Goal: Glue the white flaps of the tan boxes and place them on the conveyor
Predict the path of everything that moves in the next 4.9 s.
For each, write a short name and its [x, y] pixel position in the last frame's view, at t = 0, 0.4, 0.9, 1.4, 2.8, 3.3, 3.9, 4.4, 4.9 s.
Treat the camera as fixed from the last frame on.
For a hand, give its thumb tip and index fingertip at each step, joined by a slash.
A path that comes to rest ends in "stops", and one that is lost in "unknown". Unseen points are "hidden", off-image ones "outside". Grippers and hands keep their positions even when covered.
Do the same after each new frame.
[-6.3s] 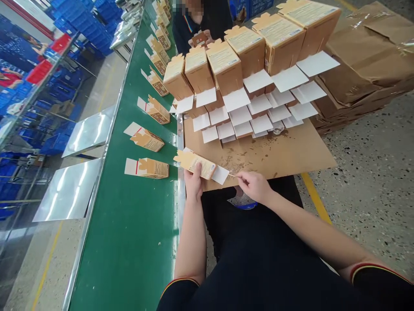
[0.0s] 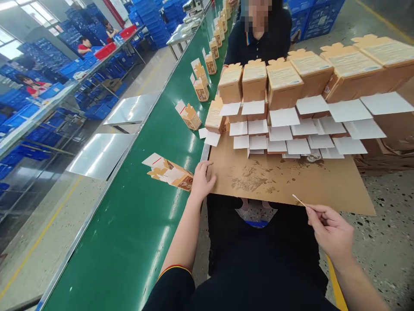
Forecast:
thin glue stick: [299, 201] [292, 195] [302, 199] [309, 158] [257, 208] [264, 205] [280, 198] [312, 163] [314, 157]
tan box with white flaps: [215, 117] [215, 117] [219, 134] [237, 172] [248, 180] [168, 182] [194, 135] stops
tan box with white flaps: hidden hidden hidden hidden [222, 134] [222, 134] [222, 134] [224, 157] [226, 168]
left hand: [212, 174]/[214, 165] [199, 178]/[191, 171] [217, 137]/[206, 136] [228, 176]/[221, 165] [240, 189]/[224, 178] [186, 180]/[160, 177] [213, 175]/[211, 168] [227, 188]/[227, 187] [221, 173]/[217, 167]
right hand: [305, 207]/[302, 207] [297, 200]/[294, 201] [311, 205]/[304, 207] [309, 152]/[313, 162] [265, 213]/[260, 218] [269, 209]/[266, 214] [287, 203]/[283, 207] [315, 168]/[316, 172] [313, 157]/[322, 166]

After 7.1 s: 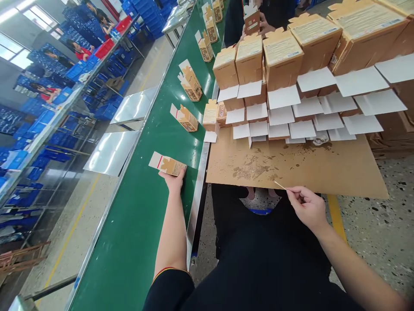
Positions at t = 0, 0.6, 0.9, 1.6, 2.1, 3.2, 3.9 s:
thin glue stick: [281, 186] [310, 181] [313, 182] [315, 140] [257, 175] [263, 199] [269, 191]
tan box with white flaps: [170, 166] [174, 145] stops
tan box with white flaps: [211, 115] [211, 115] [205, 120] [231, 160] [233, 158] [248, 164] [171, 168]
left hand: [185, 168]/[165, 167] [200, 119]/[199, 121] [202, 125]/[202, 131] [236, 168]/[225, 154] [240, 168]/[227, 156] [248, 174]/[235, 160] [186, 171]/[171, 168]
right hand: [286, 189]/[285, 193] [318, 187]/[312, 190] [322, 189]/[314, 190] [319, 137]/[317, 146] [264, 178]/[260, 181] [270, 202]/[268, 208] [274, 195]/[272, 197]

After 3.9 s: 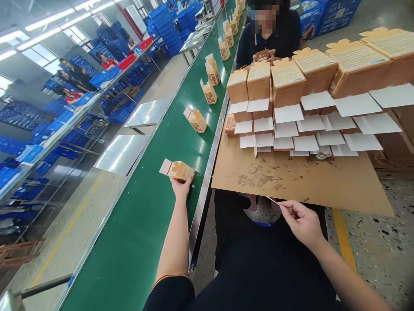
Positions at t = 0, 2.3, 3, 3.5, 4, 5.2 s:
thin glue stick: [273, 200] [320, 153] [259, 185] [257, 194] [270, 206] [335, 156]
tan box with white flaps: [179, 170] [220, 125] stops
tan box with white flaps: hidden [238, 171] [251, 163] [265, 169] [263, 171] [201, 129]
left hand: [191, 175]/[177, 172] [224, 178]/[222, 169] [242, 173]/[228, 164] [251, 182]/[234, 166] [252, 184]/[239, 171] [212, 161]/[210, 158]
right hand: [278, 204]/[275, 208] [326, 157]/[322, 160] [264, 189]/[260, 192] [263, 198]/[259, 204] [276, 212]/[272, 215] [340, 161]/[336, 164]

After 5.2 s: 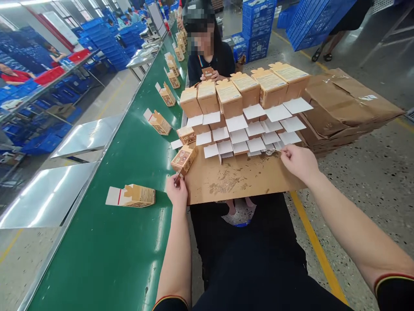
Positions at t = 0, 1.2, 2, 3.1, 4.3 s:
thin glue stick: [278, 151] [250, 185] [231, 200] [258, 189] [270, 152]
tan box with white flaps: [184, 160] [195, 178] [210, 181] [153, 148] [153, 148]
left hand: [181, 178]/[179, 175] [200, 185]/[192, 176] [221, 190]/[201, 185] [158, 196]/[142, 195] unknown
right hand: [281, 155]/[280, 157] [256, 189]/[254, 191] [238, 202]/[236, 210] [261, 190]/[260, 195] [273, 154]/[272, 157]

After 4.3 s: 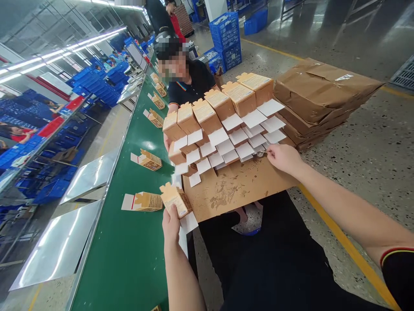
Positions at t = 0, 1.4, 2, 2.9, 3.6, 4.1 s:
thin glue stick: [264, 152] [246, 209] [250, 200] [276, 187] [268, 179] [271, 177]
tan box with white flaps: hidden [209, 196] [148, 211] [146, 194] stops
tan box with white flaps: [176, 153] [176, 153] [176, 153] [176, 153] [182, 169] [178, 176]
tan box with white flaps: [190, 168] [190, 168] [190, 168] [186, 185] [192, 186] [192, 186]
right hand: [267, 153]/[267, 156] [252, 210]/[252, 216] [254, 201]/[256, 207] [283, 190]/[281, 192] [273, 182]/[273, 184] [274, 181]/[276, 182]

